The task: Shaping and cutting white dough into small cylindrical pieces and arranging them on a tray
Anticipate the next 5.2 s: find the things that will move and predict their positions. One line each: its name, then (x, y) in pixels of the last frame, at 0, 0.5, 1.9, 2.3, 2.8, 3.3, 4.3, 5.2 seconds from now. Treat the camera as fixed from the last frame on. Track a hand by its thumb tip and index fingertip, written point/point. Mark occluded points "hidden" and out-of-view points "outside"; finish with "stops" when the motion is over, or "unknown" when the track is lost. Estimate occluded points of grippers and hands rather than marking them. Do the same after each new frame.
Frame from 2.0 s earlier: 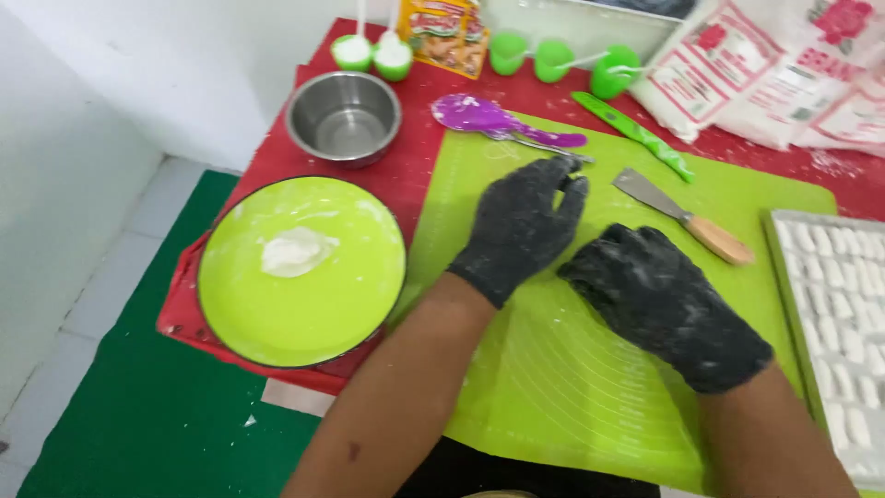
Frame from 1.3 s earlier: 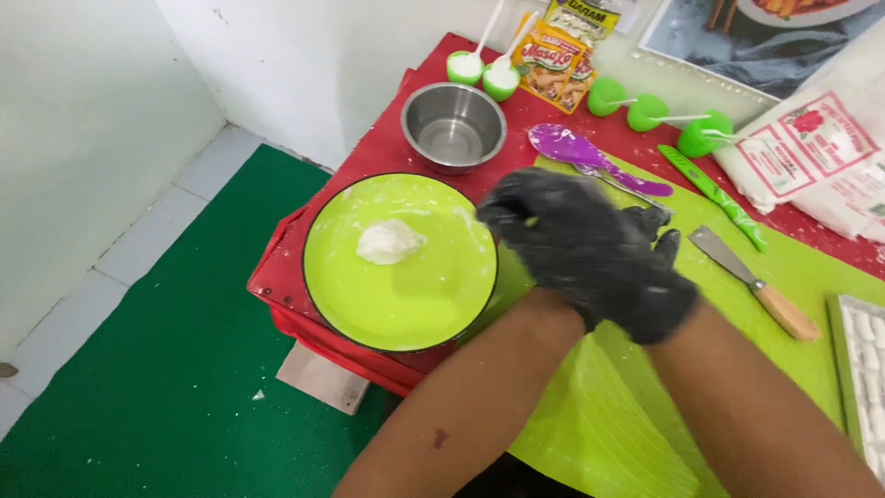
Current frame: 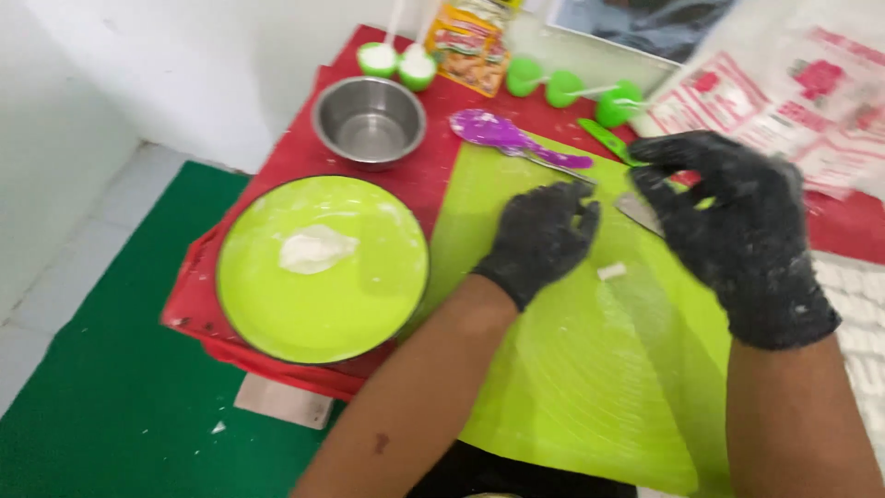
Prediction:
metal scraper with wooden handle: (644, 216) (676, 237) (705, 237) (710, 242) (704, 245) (697, 247) (760, 199) (709, 341)
small white dough cylinder: (611, 271) (611, 271) (611, 271) (611, 271) (611, 269) (611, 269) (685, 178) (679, 260)
left hand: (593, 202)/(591, 186) (607, 236)/(615, 221) (600, 277)/(613, 241) (598, 277)/(611, 241) (597, 278)/(611, 241) (597, 278)/(609, 241) (643, 223)/(653, 215) (736, 358)/(776, 345)
right hand: (634, 164)/(632, 151) (688, 246)/(687, 243) (757, 208)/(759, 197) (758, 204)/(742, 229) (735, 217)/(718, 235) (735, 218)/(720, 227) (833, 202)/(803, 197) (772, 395)/(756, 369)

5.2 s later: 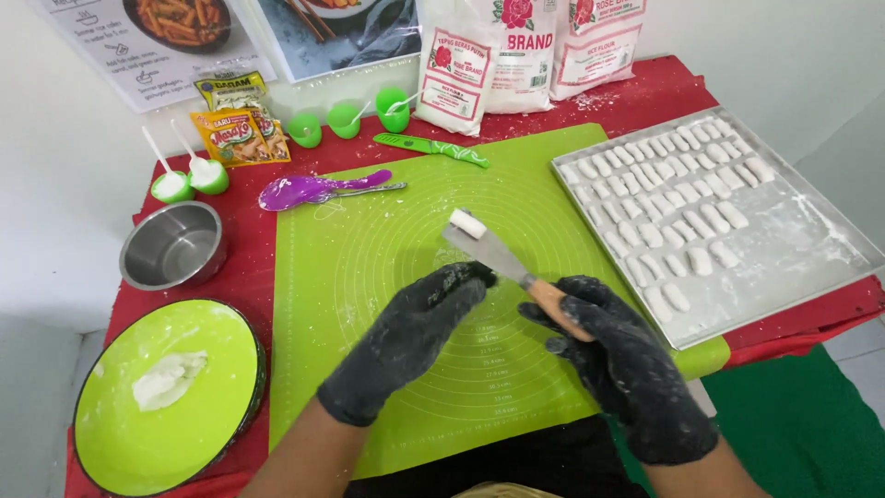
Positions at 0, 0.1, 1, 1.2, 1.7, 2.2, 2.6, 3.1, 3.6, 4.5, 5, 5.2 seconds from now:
metal scraper with wooden handle: (523, 278) (506, 282) (532, 311) (532, 312) (535, 313) (536, 314) (534, 313) (488, 261) (467, 254) stops
small white dough cylinder: (467, 224) (456, 226) (514, 234) (516, 236) (516, 233) (519, 232) (522, 230) hidden hidden hidden hidden hidden
left hand: (474, 305)/(492, 279) (457, 301)/(482, 275) (526, 286)/(504, 324) (530, 282)/(525, 311) (532, 288)/(523, 315) (532, 291)/(521, 315) (535, 287)/(521, 314) (484, 246)/(483, 265) (462, 243)/(466, 246) stops
right hand: (568, 304)/(559, 284) (547, 312)/(540, 292) (508, 242)/(523, 218) (518, 246)/(531, 212) (510, 238)/(525, 206) (515, 232)/(529, 202) (520, 229)/(533, 200) (690, 190)/(705, 168) (762, 201)/(773, 185) (752, 203)/(750, 191) (753, 198)/(756, 186) (738, 204)/(751, 187)

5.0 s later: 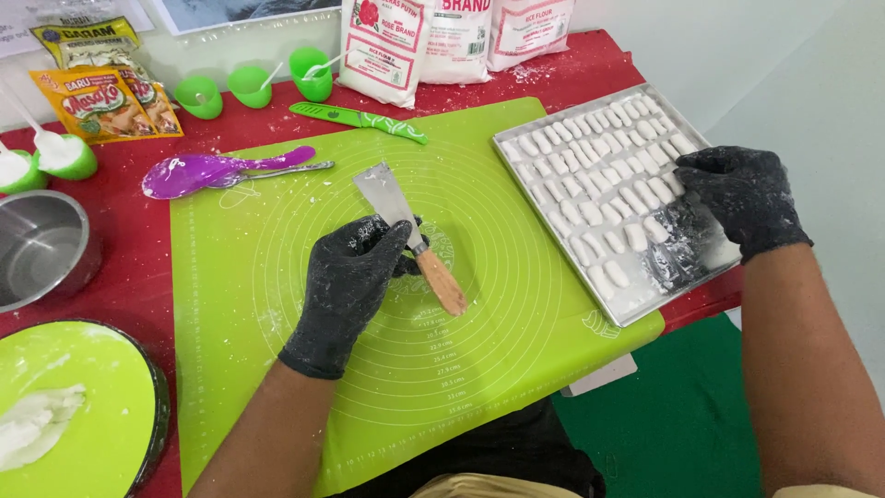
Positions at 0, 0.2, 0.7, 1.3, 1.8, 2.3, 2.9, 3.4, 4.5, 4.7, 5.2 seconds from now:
metal scraper with wooden handle: (413, 242) (415, 242) (415, 243) (417, 243) (419, 244) (419, 244) (417, 245) (403, 236) (404, 143) (423, 177) (433, 172)
left hand: (407, 228)/(415, 235) (408, 228)/(415, 235) (409, 228)/(417, 234) (411, 229)/(416, 244) (411, 228)/(418, 239) (412, 230)/(419, 234) (410, 231)/(417, 235) (392, 222)/(400, 228) (272, 177)/(287, 163) (243, 183)/(251, 160) (183, 196)/(192, 166)
right hand: (683, 175)/(685, 163) (670, 181)/(680, 164) (676, 176)/(680, 161) (667, 178)/(675, 160) (680, 198)/(682, 169) (692, 187)/(689, 171) (680, 177)/(689, 168) (700, 154)/(702, 154) (414, 154)/(405, 132) (420, 178)/(417, 175) (437, 171)/(428, 166)

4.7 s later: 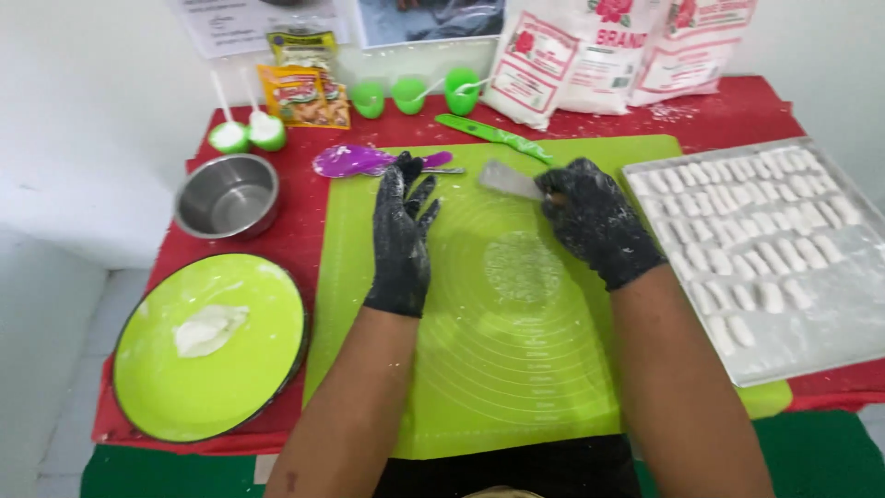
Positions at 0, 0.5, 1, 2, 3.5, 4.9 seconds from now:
metal scraper with wooden handle: (548, 195) (557, 192) (540, 175) (454, 315) (452, 369) (603, 309)
left hand: (398, 174)/(405, 156) (352, 177)/(360, 154) (343, 155)/(364, 111) (444, 382)/(368, 310) (506, 434)/(519, 400) (537, 430)/(561, 406)
right hand: (545, 195)/(542, 192) (563, 191)/(554, 186) (552, 184)/(540, 170) (493, 328)/(453, 318) (482, 419)/(453, 366) (629, 349)/(606, 308)

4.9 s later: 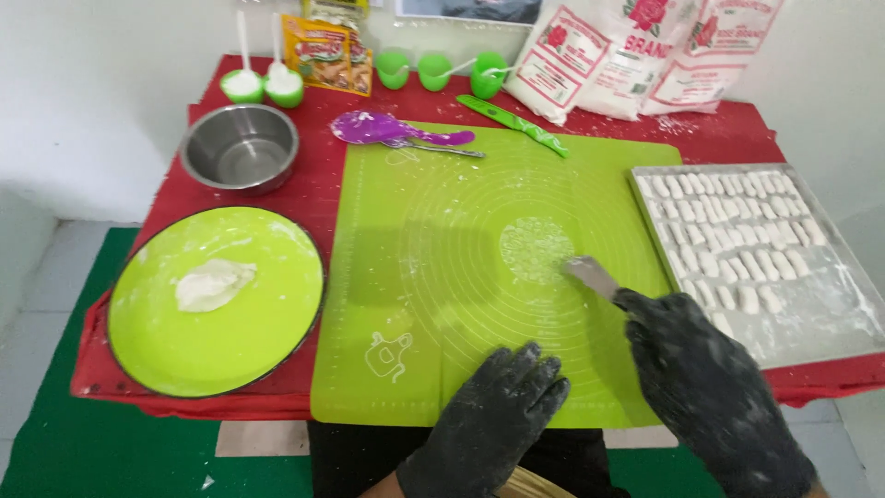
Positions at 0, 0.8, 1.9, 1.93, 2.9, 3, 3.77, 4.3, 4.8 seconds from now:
metal scraper with wooden handle: (617, 295) (650, 308) (573, 279) stops
metal tray of dough pieces: (754, 263) (754, 263) (754, 263) (753, 266) (740, 234) (735, 236) stops
left hand: (540, 405)/(564, 383) (612, 414)/(633, 388) (698, 407)/(709, 392) (702, 408)/(712, 391) (717, 400)/(717, 391) (707, 403)/(714, 401) (434, 376)/(439, 328) (425, 391)/(418, 338) (442, 358)/(421, 292)
right hand: (637, 334)/(619, 294) (673, 347)/(663, 305) (864, 276)/(873, 269) (863, 278)/(866, 275) (855, 258)/(850, 263) (852, 261)/(845, 266) (806, 265)/(831, 266) (589, 359)/(579, 335) (363, 293)/(319, 254)

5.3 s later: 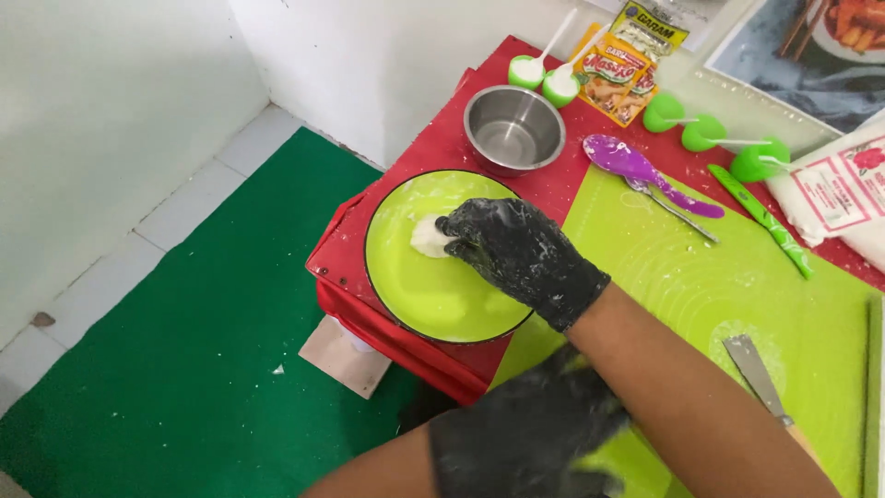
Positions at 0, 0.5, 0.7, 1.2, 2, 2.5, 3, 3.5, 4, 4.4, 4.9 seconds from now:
small pinch of white dough: hidden hidden hidden hidden (468, 239) (475, 237) (486, 234) (500, 221) (490, 209) (469, 204) (678, 236)
left hand: (560, 333)/(556, 272) (449, 261)/(455, 218) (448, 252)/(451, 221) (457, 251)/(453, 219) (458, 243)/(460, 223) (471, 244)/(469, 233) (471, 235)/(471, 227) (479, 241)/(482, 213) (489, 216)/(488, 200) (494, 224)/(477, 170) (616, 245)/(621, 187)
right hand: (449, 249)/(450, 232) (456, 241)/(450, 232) (461, 237)/(446, 229) (461, 240)/(455, 228) (453, 244)/(450, 223) (468, 227)/(462, 223) (481, 228)/(478, 227) (491, 240)/(488, 206) (477, 225)/(483, 192) (481, 230)/(475, 202) (661, 249)/(655, 230)

